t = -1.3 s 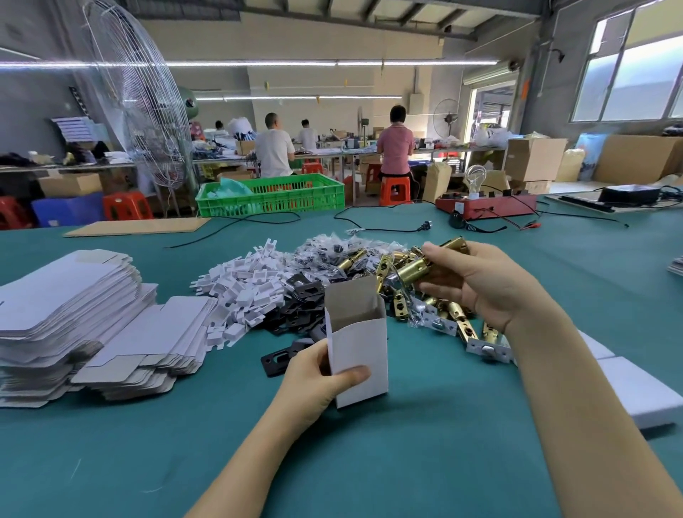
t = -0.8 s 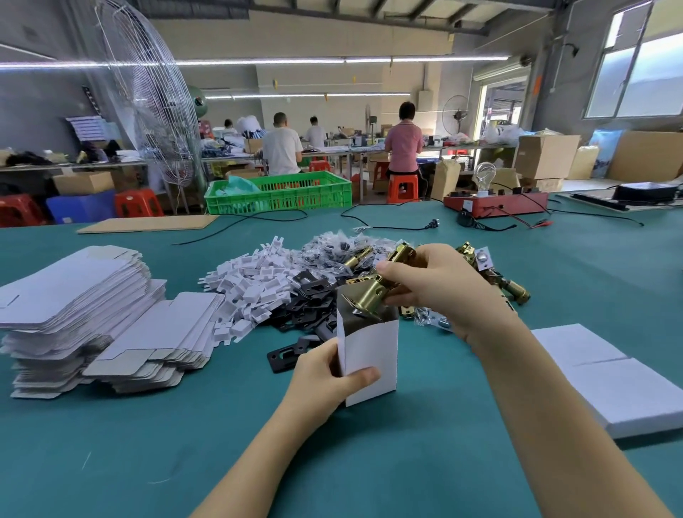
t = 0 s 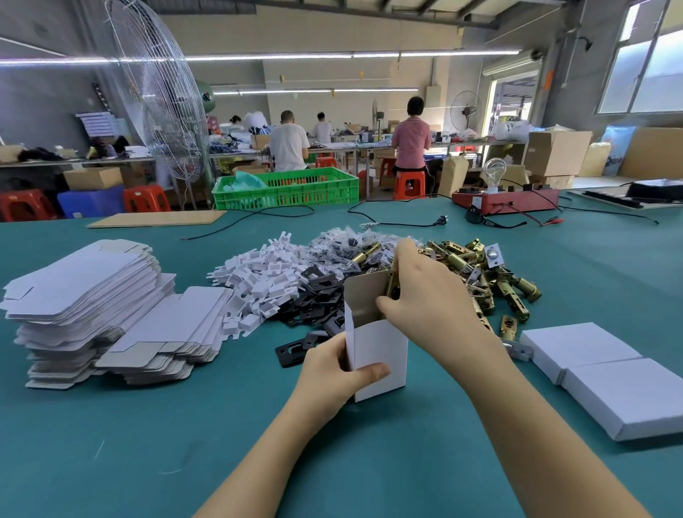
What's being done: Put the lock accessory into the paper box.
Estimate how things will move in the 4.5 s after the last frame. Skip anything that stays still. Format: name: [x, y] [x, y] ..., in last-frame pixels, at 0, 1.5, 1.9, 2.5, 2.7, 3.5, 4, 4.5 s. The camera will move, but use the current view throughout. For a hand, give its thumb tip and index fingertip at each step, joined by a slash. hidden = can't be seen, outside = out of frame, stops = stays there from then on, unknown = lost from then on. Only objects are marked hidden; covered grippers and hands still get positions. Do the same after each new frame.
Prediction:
white paper box: [378, 348] hidden hidden [378, 351] [378, 344] [378, 352] [378, 344] [329, 322]
small white plastic piece: hidden hidden hidden [277, 276] [388, 236] hidden hidden hidden
right hand: [384, 287]/[401, 267] [269, 309]/[273, 305] unknown

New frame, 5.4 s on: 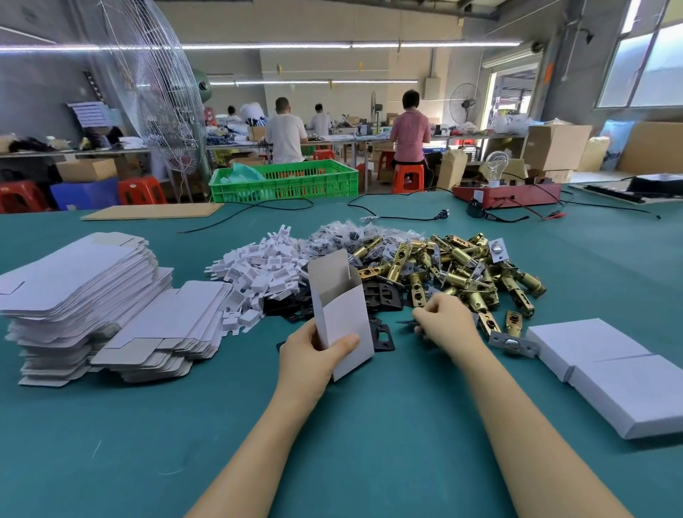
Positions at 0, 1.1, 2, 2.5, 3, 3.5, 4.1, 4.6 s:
white paper box: [345, 323] [380, 341] [379, 341] [371, 335] stops
black strike plate: [413, 326] [381, 277] hidden hidden hidden hidden hidden hidden
small clear bag of screws: hidden hidden hidden hidden hidden hidden [393, 232] [430, 250]
left hand: [356, 335]/[344, 315] [390, 366]/[388, 336] [389, 366]/[385, 338] [382, 357]/[378, 322] [380, 353]/[381, 326] [380, 353]/[379, 326] [381, 355]/[379, 323] [385, 357]/[380, 328]
right hand: [420, 315]/[425, 322] [377, 263]/[360, 261] [396, 257]/[397, 258] [445, 251]/[441, 255] [388, 245]/[385, 237] [374, 263]/[377, 261] [397, 231]/[403, 226] [430, 227]/[429, 223]

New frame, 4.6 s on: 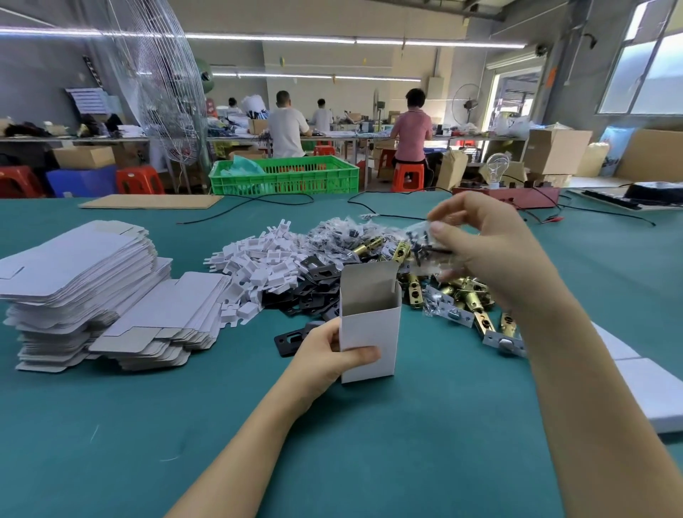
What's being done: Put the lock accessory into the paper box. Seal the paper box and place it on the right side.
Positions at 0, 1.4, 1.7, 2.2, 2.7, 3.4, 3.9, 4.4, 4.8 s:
white paper box: [370, 331] [368, 335] [369, 334] [386, 339] [390, 342] [390, 344] stops
left hand: [381, 352]/[377, 324] [378, 352]/[375, 324] [379, 351]/[376, 324] [398, 357]/[392, 327] [365, 304]/[397, 306] [376, 309]/[389, 293] [376, 311]/[390, 288] [373, 309]/[388, 298] [370, 307]/[390, 294]
right hand: [430, 226]/[430, 222] [369, 289]/[350, 290] [370, 283]/[357, 291] [409, 281]/[376, 296] [416, 294]/[377, 300] [411, 293]/[376, 300] [406, 304]/[398, 278] [414, 298]/[398, 298] [414, 302]/[395, 300]

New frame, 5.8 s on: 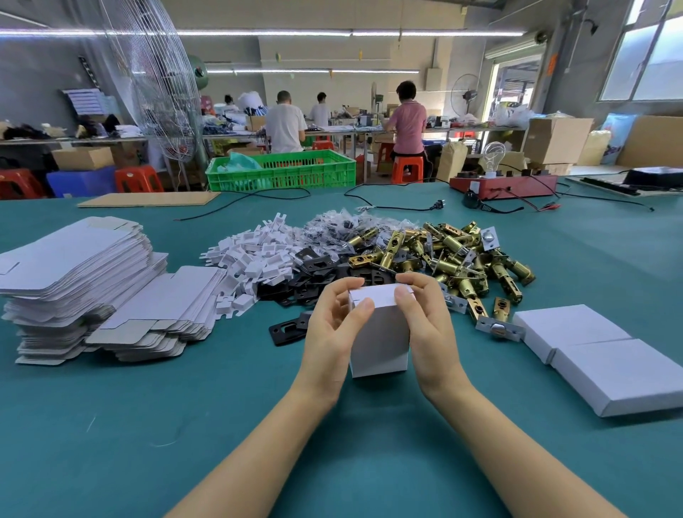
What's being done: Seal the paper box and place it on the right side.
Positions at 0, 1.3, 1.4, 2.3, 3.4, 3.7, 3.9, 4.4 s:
white paper box: [379, 333] [379, 335] [378, 335] [381, 336] [379, 325] [381, 319] [382, 329] [424, 359]
left hand: [375, 301]/[374, 284] [367, 297]/[381, 288] [369, 297]/[381, 289] [369, 298]/[378, 298] [373, 311]/[353, 273] [370, 327]/[361, 304] [363, 326]/[360, 309] [356, 312]/[366, 322]
right hand: [398, 289]/[391, 278] [395, 289]/[385, 289] [394, 291]/[385, 289] [397, 296]/[390, 289] [381, 303]/[387, 275] [388, 308]/[405, 286] [380, 308]/[416, 283] [393, 370]/[415, 307]

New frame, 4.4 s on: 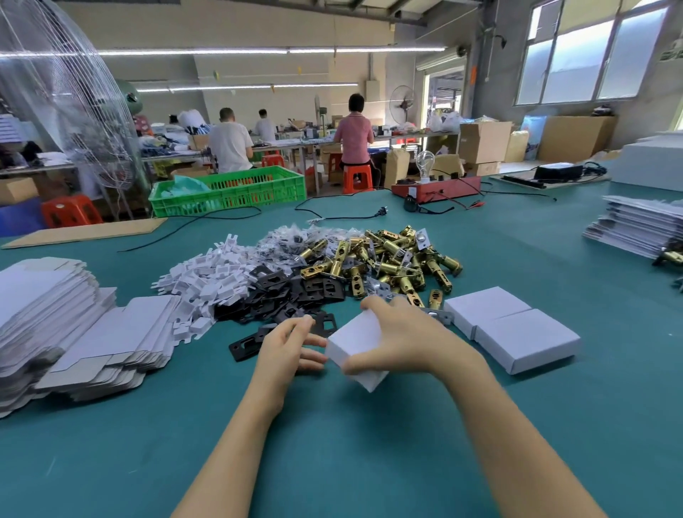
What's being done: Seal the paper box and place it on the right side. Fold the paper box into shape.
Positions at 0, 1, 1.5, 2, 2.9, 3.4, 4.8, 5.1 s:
white paper box: [360, 348] [558, 383] stops
white paper box: [115, 337] [115, 337] [115, 337] [115, 337] [125, 329] [287, 306] [332, 303] [326, 304]
left hand: [308, 319]/[318, 326] [317, 321]/[327, 336] [316, 327]/[325, 338] [298, 318]/[305, 314] [144, 328]/[134, 345] [243, 307]/[256, 310] [301, 332]/[306, 306] [292, 335]/[300, 298]
right hand: [341, 364]/[358, 307] [527, 390]/[557, 326] [387, 324]/[397, 320] [349, 326]/[360, 334] [355, 319]/[354, 325] [353, 299]/[355, 322] [331, 294]/[351, 285] [322, 302]/[335, 287]

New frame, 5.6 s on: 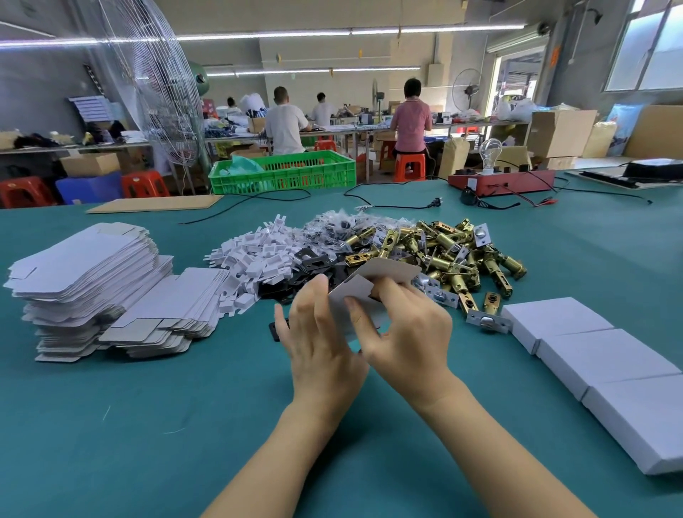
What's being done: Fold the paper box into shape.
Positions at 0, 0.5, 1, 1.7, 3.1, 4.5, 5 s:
white paper box: [361, 296] [357, 294] [356, 291] [366, 291] [391, 319] [393, 322] [388, 326]
left hand: [358, 320]/[324, 274] [357, 305]/[316, 273] [340, 310]/[315, 274] [347, 308]/[340, 280] [378, 312]/[356, 265] [373, 310]/[379, 276] [371, 306]/[373, 274]
right hand: [354, 293]/[370, 302] [348, 299]/[367, 307] [345, 304]/[358, 313] [342, 310]/[346, 277] [435, 276]/[409, 303] [417, 267]/[406, 248] [413, 264]/[404, 255]

